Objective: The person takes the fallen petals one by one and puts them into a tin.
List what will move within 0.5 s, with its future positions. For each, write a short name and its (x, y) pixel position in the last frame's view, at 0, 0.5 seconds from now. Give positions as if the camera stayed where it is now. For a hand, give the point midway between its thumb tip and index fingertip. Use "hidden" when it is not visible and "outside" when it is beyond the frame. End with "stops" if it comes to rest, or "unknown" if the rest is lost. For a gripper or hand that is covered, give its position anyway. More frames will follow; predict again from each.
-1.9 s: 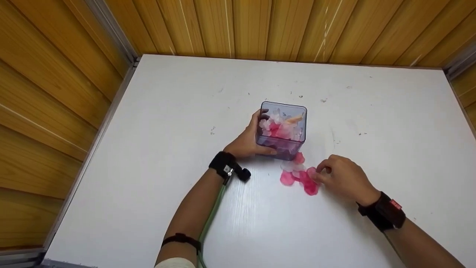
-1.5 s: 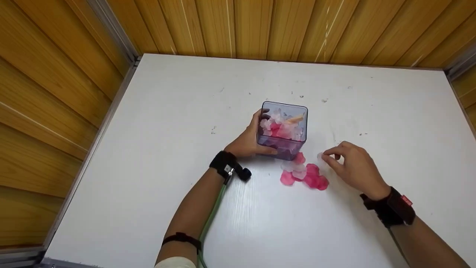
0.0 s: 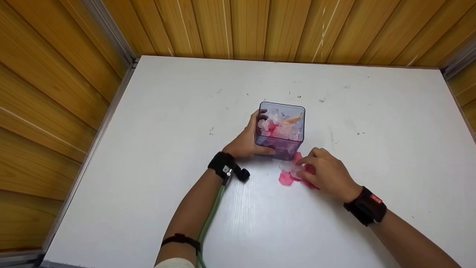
translucent white petal: (297, 170) (302, 140)
right hand: (303, 173) (314, 148)

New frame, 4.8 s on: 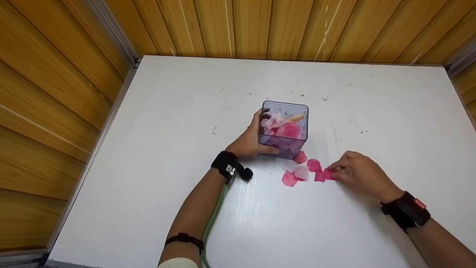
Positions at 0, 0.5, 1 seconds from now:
deep pink petal: hidden (325, 134) (271, 130)

